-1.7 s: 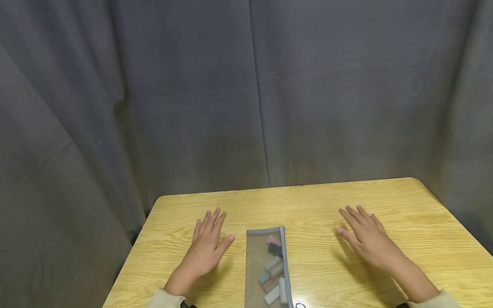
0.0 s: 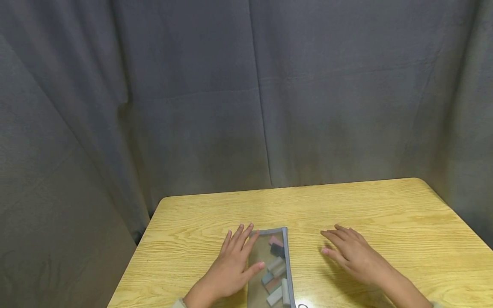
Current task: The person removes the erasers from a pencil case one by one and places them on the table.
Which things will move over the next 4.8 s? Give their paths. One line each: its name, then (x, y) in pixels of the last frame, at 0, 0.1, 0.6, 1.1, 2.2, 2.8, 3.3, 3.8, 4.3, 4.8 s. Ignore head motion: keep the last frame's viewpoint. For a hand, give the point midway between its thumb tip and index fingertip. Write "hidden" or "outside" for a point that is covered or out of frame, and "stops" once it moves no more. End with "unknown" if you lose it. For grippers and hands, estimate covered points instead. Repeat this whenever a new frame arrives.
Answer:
left hand: (261, 242) (262, 243) (270, 250) (274, 253) (278, 259) (280, 261) (281, 264) stops
right hand: (318, 236) (317, 237) (311, 243) (307, 249) (302, 259) (298, 266) (296, 274) (293, 281) (293, 288) (295, 294)

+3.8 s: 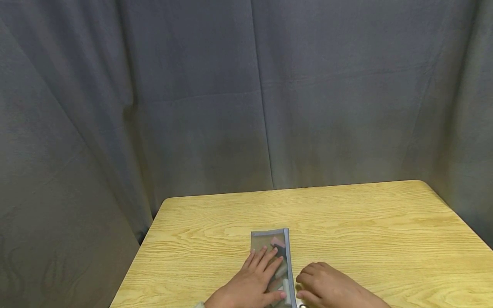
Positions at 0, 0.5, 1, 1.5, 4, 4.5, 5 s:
right hand: (295, 281) (294, 288) (296, 294) (296, 298) unknown

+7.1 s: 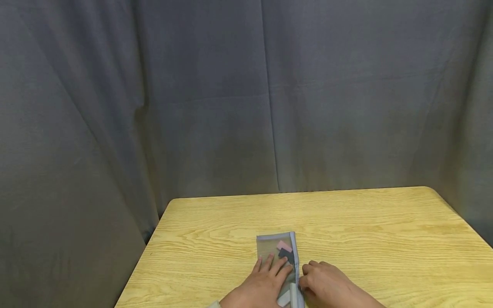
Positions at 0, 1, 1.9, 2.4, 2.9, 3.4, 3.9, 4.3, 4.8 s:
right hand: (302, 286) (300, 272) (300, 263) (300, 257) (299, 254) (299, 251) (300, 249) (299, 246) (298, 242)

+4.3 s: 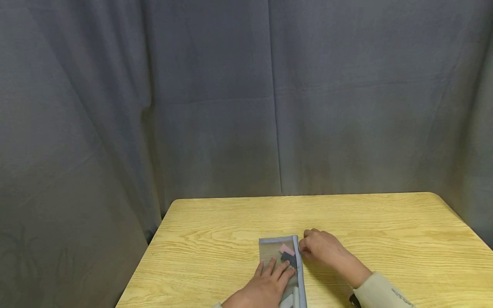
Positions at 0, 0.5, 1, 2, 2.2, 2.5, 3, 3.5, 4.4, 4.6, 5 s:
right hand: (301, 249) (300, 246) (301, 245) (301, 240) (301, 241) (300, 239) (300, 237) stops

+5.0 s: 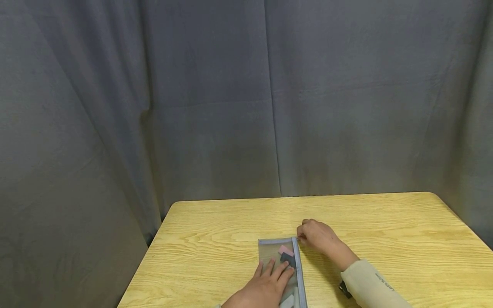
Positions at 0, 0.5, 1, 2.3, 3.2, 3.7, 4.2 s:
left hand: (293, 284) (296, 279) (301, 277) (306, 268) (292, 267) (281, 262) (276, 262)
right hand: (300, 235) (302, 236) (302, 244) (305, 280) stops

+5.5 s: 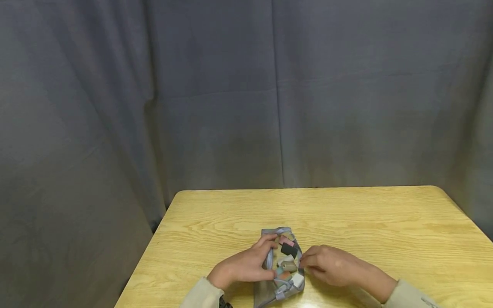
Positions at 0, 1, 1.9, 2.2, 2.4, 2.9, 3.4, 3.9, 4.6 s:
olive-gray eraser: (289, 266) (289, 266) (287, 266) (287, 265) (288, 263) (294, 263) (302, 261) (313, 257) (332, 248)
right hand: (302, 263) (287, 258) (286, 261) (285, 260) (286, 258) (293, 258) (299, 255) (311, 252) (327, 243)

